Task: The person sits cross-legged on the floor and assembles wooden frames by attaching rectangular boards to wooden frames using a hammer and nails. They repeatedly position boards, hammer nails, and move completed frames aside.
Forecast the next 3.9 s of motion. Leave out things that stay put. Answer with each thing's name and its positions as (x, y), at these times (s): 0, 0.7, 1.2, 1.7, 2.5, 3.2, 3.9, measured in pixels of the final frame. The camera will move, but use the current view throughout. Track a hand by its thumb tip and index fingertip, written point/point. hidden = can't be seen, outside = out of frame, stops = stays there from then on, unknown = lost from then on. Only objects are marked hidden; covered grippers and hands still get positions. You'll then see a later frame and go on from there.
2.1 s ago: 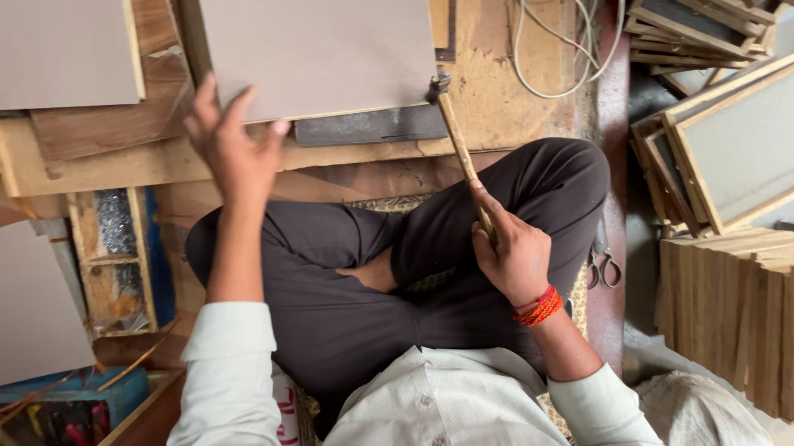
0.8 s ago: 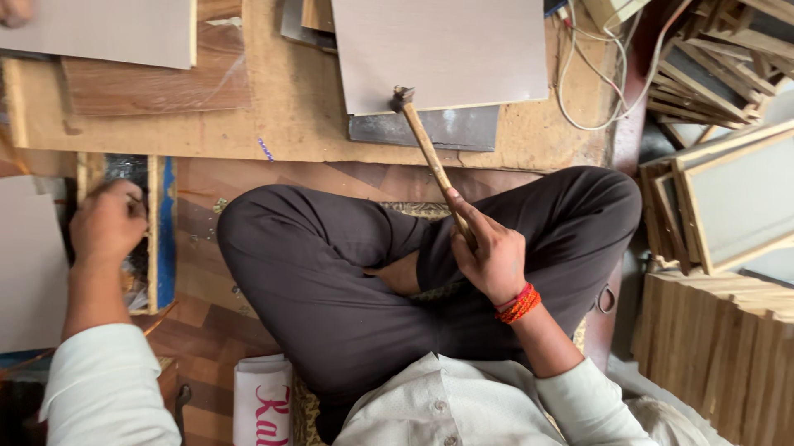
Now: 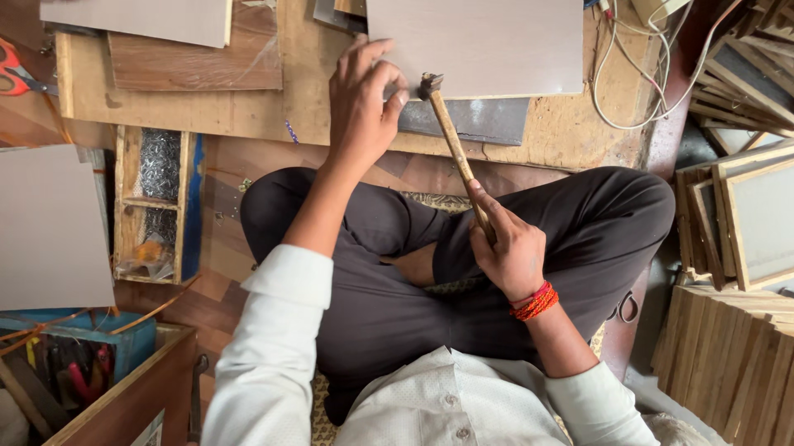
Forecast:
wooden-handled hammer: (458, 151) (484, 140) (457, 136) (447, 154) (535, 150) stops
left hand: (399, 90)/(392, 89) (391, 87)/(396, 75) (384, 92)/(395, 55) (385, 96)/(393, 54) (175, 180)/(175, 167) (226, 116)/(223, 110) (487, 92)/(484, 88)
right hand: (475, 223)/(475, 182) (490, 216)/(495, 183) (486, 216)/(486, 186) (482, 225)/(481, 189) (537, 221)/(553, 175) (543, 226)/(559, 181) (559, 221)/(573, 184)

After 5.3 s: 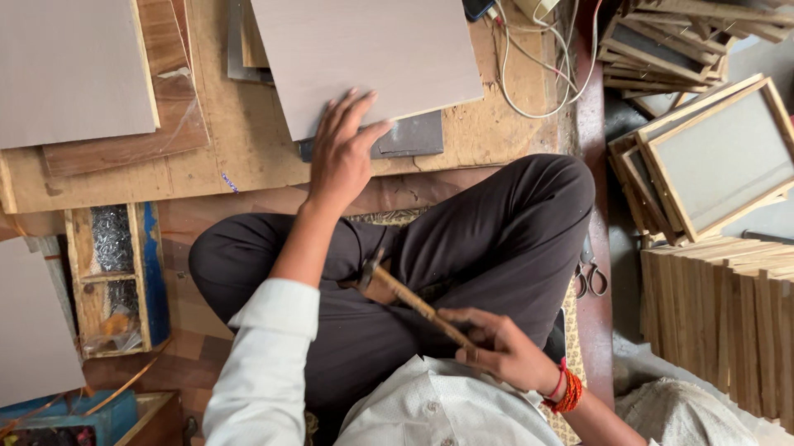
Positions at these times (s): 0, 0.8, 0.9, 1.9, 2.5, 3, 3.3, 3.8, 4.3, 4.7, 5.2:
wooden-handled hammer: (426, 310) (439, 323) (439, 323) (439, 323) (439, 323) (439, 323) (434, 292) (443, 164) (495, 156) (446, 160) (443, 163)
wooden frame with grey backing board: (365, 47) (351, 78) (341, 73) (313, 47) (315, 54) (320, 56) (325, 62) (324, 61) (326, 65) (326, 63) (324, 59)
left hand: (364, 133)/(382, 124) (246, 67)/(239, 59) (256, 65)/(244, 49) (124, 240)/(118, 233) (195, 154)/(193, 138) (378, 93)/(378, 87) (394, 110)/(389, 103) (396, 119)/(390, 113) (379, 116)/(388, 83) (378, 115)/(389, 76) (386, 113)/(388, 72)
right hand: (455, 348)/(438, 310) (403, 201)/(400, 171) (375, 213)/(369, 174) (386, 134)/(396, 121) (385, 132)/(392, 122) (410, 232)/(403, 205) (454, 304)/(434, 257) (462, 209)/(464, 168) (468, 200)/(477, 170) (458, 208)/(462, 179) (453, 218)/(460, 176)

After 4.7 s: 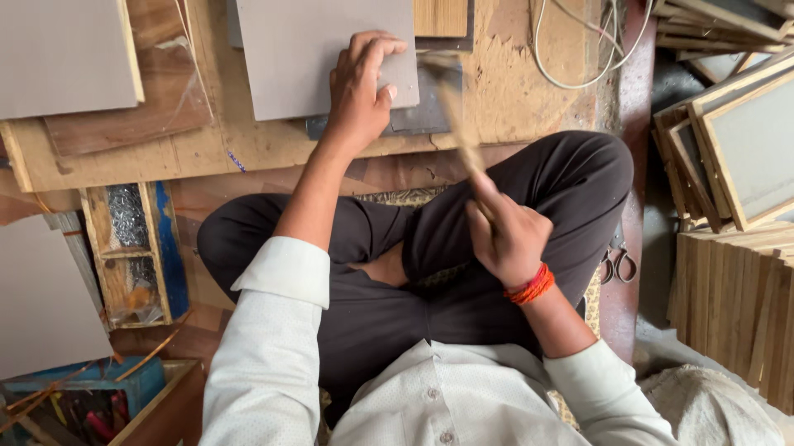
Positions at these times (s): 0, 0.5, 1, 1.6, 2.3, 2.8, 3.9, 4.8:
wooden-handled hammer: (464, 142) (461, 145) (478, 148) (475, 204) (488, 164) (494, 161) (458, 140) (448, 138)
wooden frame with grey backing board: (328, 33) (326, 29) (351, 29) (336, 51) (336, 51) (349, 43) (311, 35) (310, 35)
left hand: (388, 92)/(400, 48) (398, 88)/(400, 42) (317, 149)/(342, 123) (137, 232)/(132, 216) (144, 177)/(133, 167) (441, 97)/(435, 97) (400, 88)/(395, 80) (390, 88)/(399, 44)
right hand: (473, 203)/(479, 173) (468, 211)/(477, 166) (479, 219)/(498, 174) (476, 270)/(484, 228) (488, 233)/(496, 192) (504, 227)/(514, 189) (475, 209)/(481, 173) (470, 206)/(464, 164)

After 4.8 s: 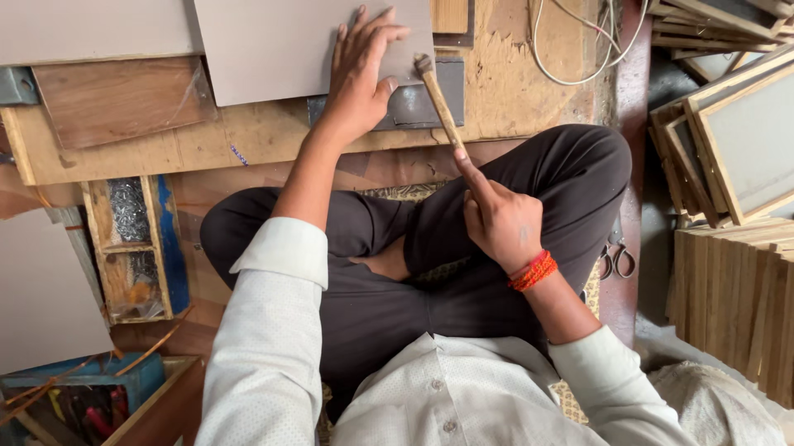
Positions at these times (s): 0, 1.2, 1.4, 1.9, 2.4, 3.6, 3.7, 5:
wooden-handled hammer: (450, 130) (444, 133) (441, 130) (444, 131) (442, 136) (465, 121) (470, 142) (497, 162)
wooden frame with grey backing board: (315, 25) (356, 16) (356, 16) (356, 16) (360, 21) (362, 22) (364, 21) (332, 31)
left hand: (393, 80)/(403, 35) (147, 227)/(143, 212) (141, 222)/(138, 206) (131, 204)/(122, 202) (374, 73)/(366, 75) (366, 90)/(374, 37) (370, 90)/(375, 38) (184, 173)/(180, 158)
right hand: (473, 195)/(467, 152) (456, 195)/(457, 150) (454, 195)/(455, 149) (457, 197)/(458, 149) (457, 201)/(455, 154) (482, 191)/(489, 153) (476, 198)/(477, 168) (500, 220)/(515, 179)

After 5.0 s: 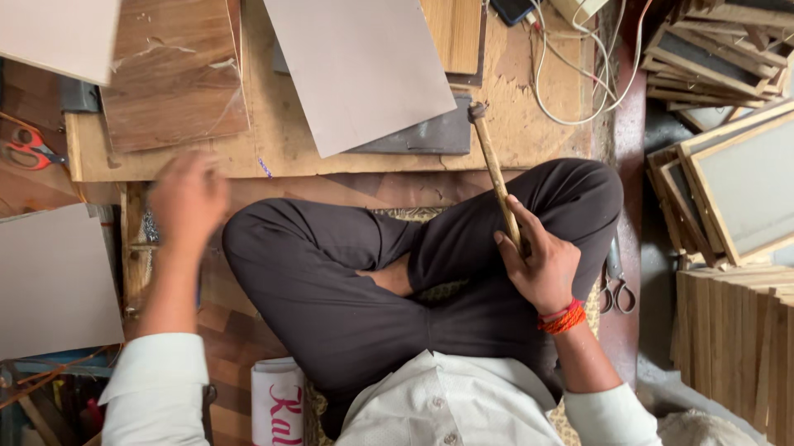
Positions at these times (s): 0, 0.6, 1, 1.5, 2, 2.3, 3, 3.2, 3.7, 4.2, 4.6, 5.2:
wooden-handled hammer: (496, 180) (466, 184) (469, 185) (475, 168) (445, 161) (444, 164) (429, 168) (445, 170) (463, 173) (447, 278) (457, 301) (457, 301)
wooden frame with grey backing board: (360, 50) (360, 50) (360, 50) (362, 81) (367, 70) (365, 71) (359, 62) (360, 62) (358, 59) (324, 13) (283, 40) (457, 177)
left hand: (218, 174)/(217, 161) (173, 220)/(171, 209) (158, 187)/(153, 191) (373, 116)/(370, 115) (390, 122)/(385, 121) (391, 124)/(386, 121) (384, 133)/(371, 72) (385, 133)/(368, 70) (382, 136)/(372, 86) (335, 99)/(345, 86) (190, 138)/(194, 117) (186, 280)/(169, 265)
right hand: (497, 233)/(512, 195) (470, 240)/(477, 202) (477, 240)/(488, 200) (477, 225)/(488, 187) (460, 212)/(456, 177) (462, 219)/(455, 183) (455, 221)/(449, 191) (460, 221)/(460, 196) (469, 237)/(468, 199) (482, 316)/(466, 289) (495, 276)/(521, 234) (540, 189)/(542, 173)

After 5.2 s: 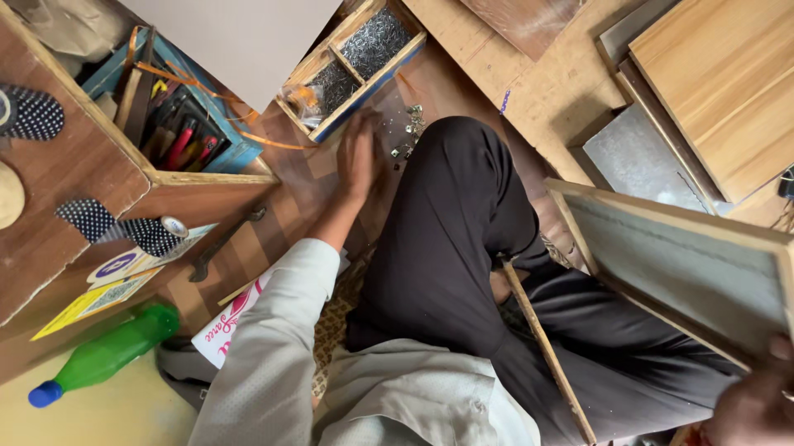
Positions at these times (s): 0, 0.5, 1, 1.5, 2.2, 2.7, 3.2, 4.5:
wooden frame with grey backing board: (676, 273) (646, 224) (768, 309) (737, 283) (718, 258) (717, 259) (708, 259) outside
small metal hanger hook: hidden hidden (778, 279) (780, 284) (732, 256) (730, 251) (729, 251) hidden
left hand: (376, 124)/(382, 100) (390, 112)/(397, 103) (771, 268)/(784, 264) (706, 263)/(735, 259) (714, 247)/(721, 246) (709, 242)/(710, 244) (711, 241)/(709, 241) (393, 65)/(402, 53)
right hand: (772, 358)/(778, 347) (720, 269)/(732, 252) (742, 287)/(775, 281) (784, 287)/(789, 288) (750, 256)/(761, 258) (740, 262)/(760, 260) (735, 262)/(755, 256) outside

